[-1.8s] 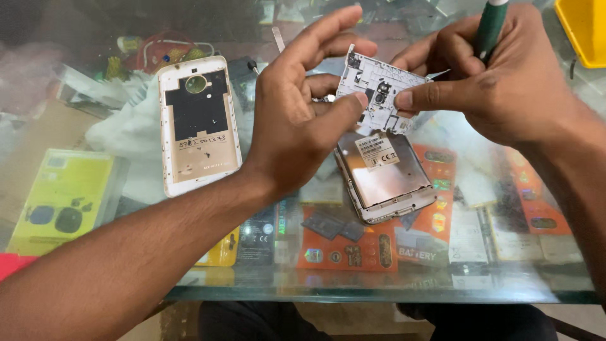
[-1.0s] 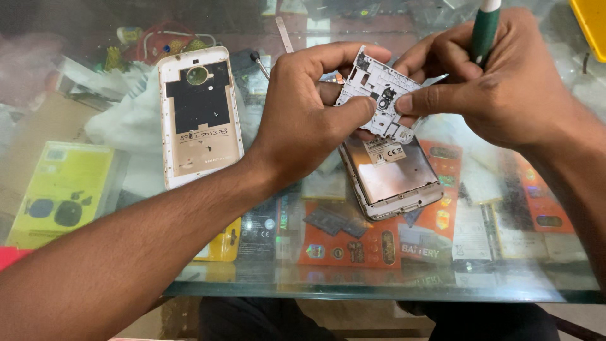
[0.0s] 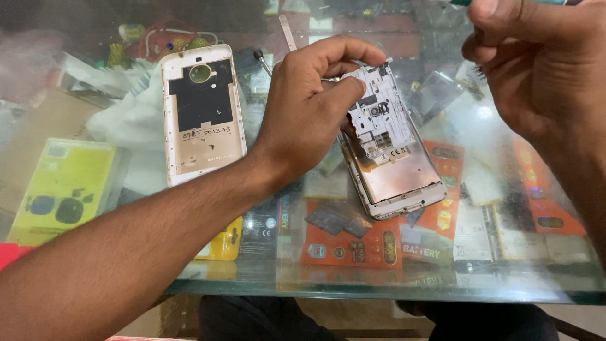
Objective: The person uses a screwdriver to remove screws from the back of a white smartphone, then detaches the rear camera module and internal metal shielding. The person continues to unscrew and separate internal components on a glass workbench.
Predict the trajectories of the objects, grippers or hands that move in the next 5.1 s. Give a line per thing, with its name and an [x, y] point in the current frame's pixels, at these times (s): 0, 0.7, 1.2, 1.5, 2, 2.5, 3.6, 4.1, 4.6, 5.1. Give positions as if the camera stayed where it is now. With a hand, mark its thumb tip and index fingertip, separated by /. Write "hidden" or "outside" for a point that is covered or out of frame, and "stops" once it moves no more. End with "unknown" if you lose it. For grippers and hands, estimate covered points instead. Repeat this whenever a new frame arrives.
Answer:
white phone shielding plate: [378, 109] [373, 110] [371, 111] [370, 114] [368, 116] [372, 111] [376, 116] [379, 116] [384, 123] [385, 138]
green-handled precision tool: [511, 2] [513, 53] [503, 58] [499, 60] [490, 80] [557, 40] [532, 55] [502, 13] [494, 7] [485, 1]
left hand: [356, 82]/[380, 64] [352, 87]/[374, 64] [351, 91]/[378, 63] [351, 93]/[378, 64] [347, 97]/[376, 66] [351, 91]/[380, 59] [356, 93]/[386, 64] [359, 95]/[395, 57] [363, 103]/[393, 55] [371, 118]/[395, 88]
right hand: [477, 13]/[507, 19] [446, 72]/[474, 78] [433, 67]/[466, 70] [426, 69]/[457, 64] [428, 93]/[456, 87] [463, 69]/[486, 73] [474, 74]/[502, 78] [509, 43]/[518, 56] outside/[503, 19] outside/[524, 26]

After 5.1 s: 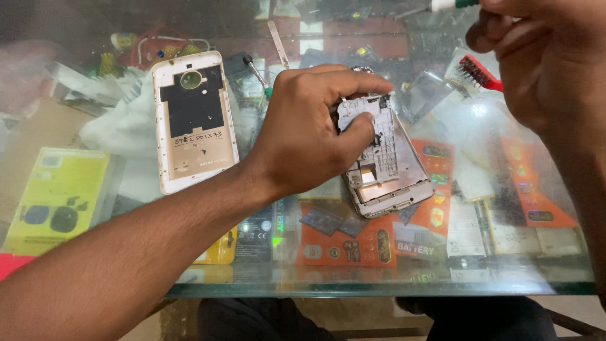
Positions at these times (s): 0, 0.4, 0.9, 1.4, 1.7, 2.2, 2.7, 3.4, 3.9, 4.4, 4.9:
white phone shielding plate: [375, 138] [383, 158] [384, 160] stops
green-handled precision tool: [466, 3] [483, 24] [467, 57] [462, 63] [463, 65] [460, 67] [461, 65] [458, 52] [458, 59] [467, 51] [482, 63]
metal tweezers: [278, 44] [278, 44] [278, 44] [278, 44] [278, 44] [278, 44] [278, 44] [278, 44] [294, 45] stops
left hand: [360, 119]/[382, 89] [372, 141]/[369, 120] [371, 141]/[361, 126] [372, 139]/[364, 131] [371, 138]/[363, 131] [370, 139]/[362, 133] [372, 141]/[363, 133] [370, 140]/[363, 132] [370, 138]/[362, 134] [370, 141]/[364, 134] [384, 124]/[379, 109]
right hand: outside/[504, 26] [456, 41]/[452, 43] [407, 112]/[405, 108] [404, 110]/[404, 111] [402, 113]/[405, 115] [402, 114]/[405, 118] [402, 117]/[407, 119] [401, 97]/[406, 106] [401, 104]/[407, 110] [414, 93]/[419, 95] [420, 94]/[420, 95]

